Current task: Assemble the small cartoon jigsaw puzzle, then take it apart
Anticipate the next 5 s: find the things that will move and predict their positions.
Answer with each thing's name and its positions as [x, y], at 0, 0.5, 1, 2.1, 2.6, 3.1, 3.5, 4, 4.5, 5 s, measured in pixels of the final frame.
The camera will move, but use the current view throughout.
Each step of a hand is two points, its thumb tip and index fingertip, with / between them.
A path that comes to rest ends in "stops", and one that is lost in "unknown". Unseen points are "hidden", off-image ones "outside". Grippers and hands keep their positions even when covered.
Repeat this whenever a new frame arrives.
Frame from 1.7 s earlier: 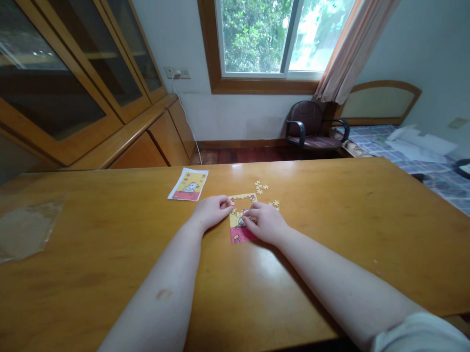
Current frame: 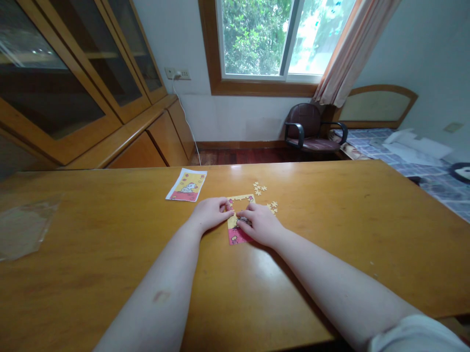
partly assembled cartoon jigsaw puzzle: [236, 222] [236, 222] [236, 222] [236, 222] [236, 222] [236, 222] [236, 222] [236, 222] [248, 223] [245, 224]
small yellow jigsaw piece: [271, 216] [271, 216] [271, 216] [271, 218] [272, 223] [265, 221] [252, 221] [254, 217] [256, 213] [255, 211]
left hand: [233, 212]/[228, 212] [230, 206]/[230, 199] [230, 207]/[229, 197] [231, 207]/[229, 198] [231, 207]/[229, 198] [232, 208]/[230, 199] [233, 209]/[231, 200] stops
right hand: [238, 222]/[237, 217] [267, 200]/[261, 199] [275, 208]/[271, 209] [270, 220]/[275, 224] [278, 225]/[272, 222] [270, 223]/[270, 224] [252, 224]/[252, 225] [251, 224]/[253, 218] [256, 243]/[253, 212] [252, 236]/[254, 210]

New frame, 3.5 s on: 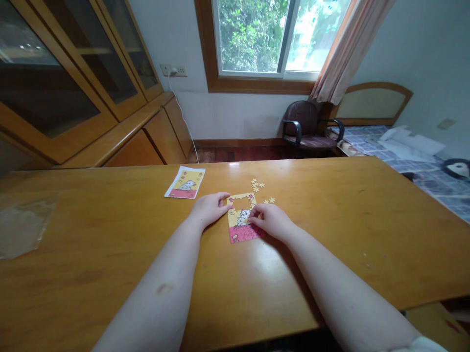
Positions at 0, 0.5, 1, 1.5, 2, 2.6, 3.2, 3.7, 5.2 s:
small yellow jigsaw piece: [250, 217] [252, 213] [254, 209] [254, 207] [254, 216] [250, 224] [243, 217] [241, 211] [242, 209]
right hand: [251, 220]/[251, 221] [250, 220]/[251, 214] [255, 238]/[252, 208] [251, 231]/[253, 206] [254, 222]/[255, 218] [253, 228]/[252, 232] [246, 232]/[243, 221] [240, 237]/[240, 213] [241, 232]/[241, 211]

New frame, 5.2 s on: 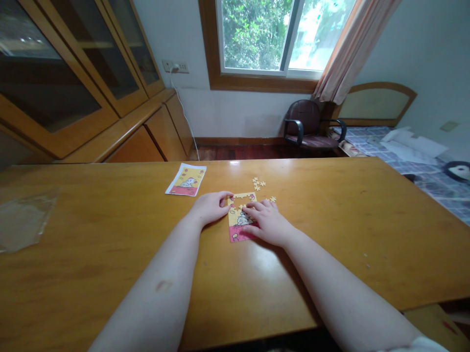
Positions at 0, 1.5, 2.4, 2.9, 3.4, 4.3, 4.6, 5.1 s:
small yellow jigsaw piece: [273, 199] [273, 199] [273, 199] [275, 200] [266, 202] [255, 219] [253, 217] [250, 211]
right hand: [241, 230]/[241, 210] [281, 199]/[277, 200] [281, 199]/[277, 199] [277, 201]/[276, 201] [269, 205]/[265, 204] [256, 221]/[257, 226] [254, 220]/[252, 222] [252, 220]/[250, 214]

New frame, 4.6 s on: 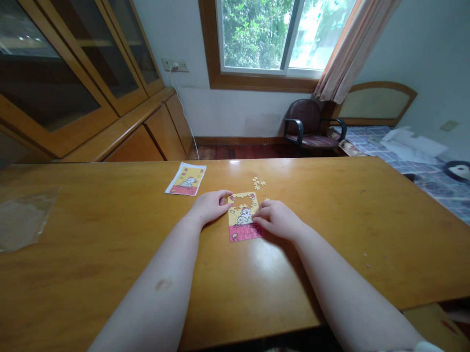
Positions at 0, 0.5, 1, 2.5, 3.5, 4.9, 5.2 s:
small yellow jigsaw piece: [253, 216] [250, 210] [250, 209] [249, 206] [249, 206] hidden [248, 208]
right hand: [254, 220]/[252, 221] [251, 219]/[250, 214] [251, 218]/[250, 212] [250, 217]/[250, 208] [249, 218]/[250, 207] [245, 227]/[244, 207] [272, 202]/[268, 198]

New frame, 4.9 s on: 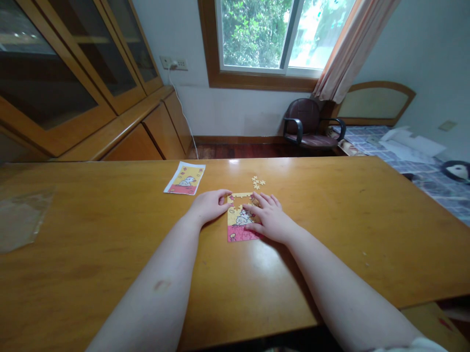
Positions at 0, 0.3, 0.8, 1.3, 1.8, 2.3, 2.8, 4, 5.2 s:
small yellow jigsaw piece: hidden [262, 204] [262, 204] [262, 204] [262, 204] [262, 205] [261, 206] [261, 209] [249, 219]
right hand: [244, 227]/[244, 206] [271, 201]/[268, 197] [276, 199]/[270, 198] [275, 205]/[272, 204] [276, 205]/[272, 205] [262, 206]/[261, 204] [262, 207]/[262, 205] [262, 208]/[263, 206] [248, 220]/[251, 224]

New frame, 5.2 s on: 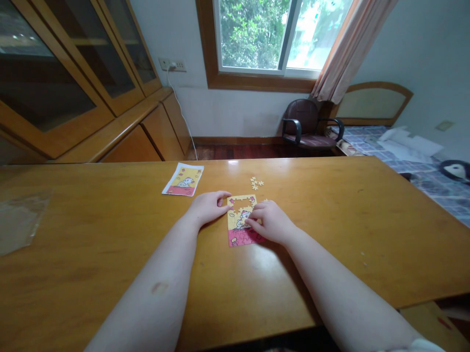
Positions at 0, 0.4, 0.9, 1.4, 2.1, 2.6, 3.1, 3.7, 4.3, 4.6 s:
small yellow jigsaw piece: [248, 220] [244, 216] [241, 212] [239, 210] [237, 209] [237, 210] hidden hidden hidden hidden
right hand: [246, 220]/[249, 224] [244, 223]/[244, 221] [240, 230]/[240, 219] [238, 233]/[237, 218] [237, 235]/[235, 214] [236, 238]/[234, 213] [238, 242]/[232, 216] [269, 203]/[276, 204] [277, 208]/[276, 209] [273, 216]/[274, 220]

